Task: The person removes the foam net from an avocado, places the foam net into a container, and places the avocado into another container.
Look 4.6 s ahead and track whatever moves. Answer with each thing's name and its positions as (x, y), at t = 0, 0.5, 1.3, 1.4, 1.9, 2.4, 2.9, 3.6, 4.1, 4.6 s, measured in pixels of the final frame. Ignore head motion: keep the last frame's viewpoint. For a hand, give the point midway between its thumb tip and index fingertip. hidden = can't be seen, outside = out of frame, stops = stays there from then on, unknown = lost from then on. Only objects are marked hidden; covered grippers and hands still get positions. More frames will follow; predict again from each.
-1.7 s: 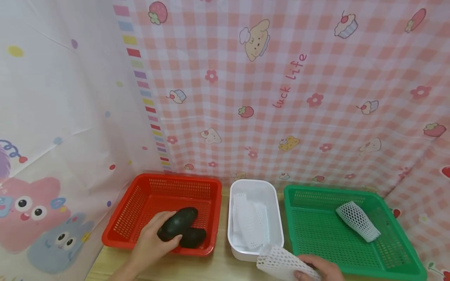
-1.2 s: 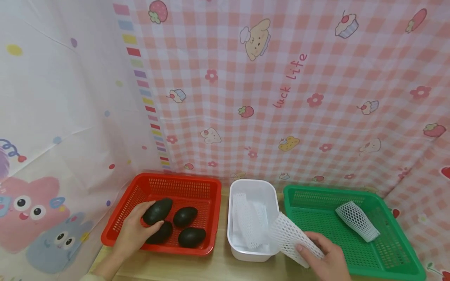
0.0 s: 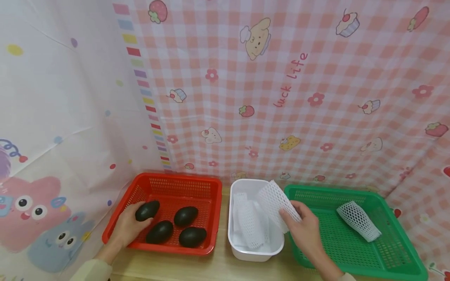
white foam net sleeve: (278, 206) (273, 198) (265, 195) (261, 206) stops
white foam net sleeve: (359, 221) (359, 221) (359, 221) (359, 221) (359, 221) (359, 221) (359, 221) (355, 221) (352, 219) (351, 212)
right hand: (279, 203) (274, 197) (267, 193) (265, 194) (277, 196) (308, 192) (327, 192) (340, 205) (342, 214) unknown

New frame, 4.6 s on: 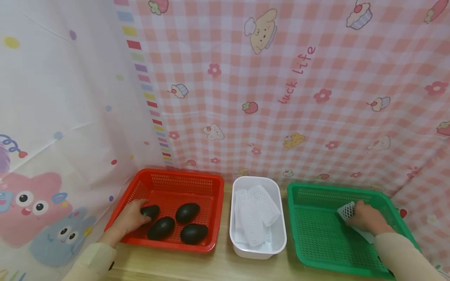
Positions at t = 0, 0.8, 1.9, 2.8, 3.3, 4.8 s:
dark green avocado: (358, 211) (360, 203) (346, 208) (323, 225) (305, 240) hidden
white foam net sleeve: (357, 213) (356, 202) (342, 207) (320, 224) (302, 240) hidden
left hand: (152, 206) (154, 197) (171, 196) (188, 202) (204, 217) (233, 261)

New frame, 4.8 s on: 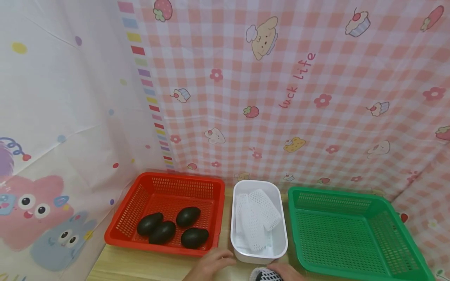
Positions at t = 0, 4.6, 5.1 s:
dark green avocado: hidden (235, 278) (225, 272)

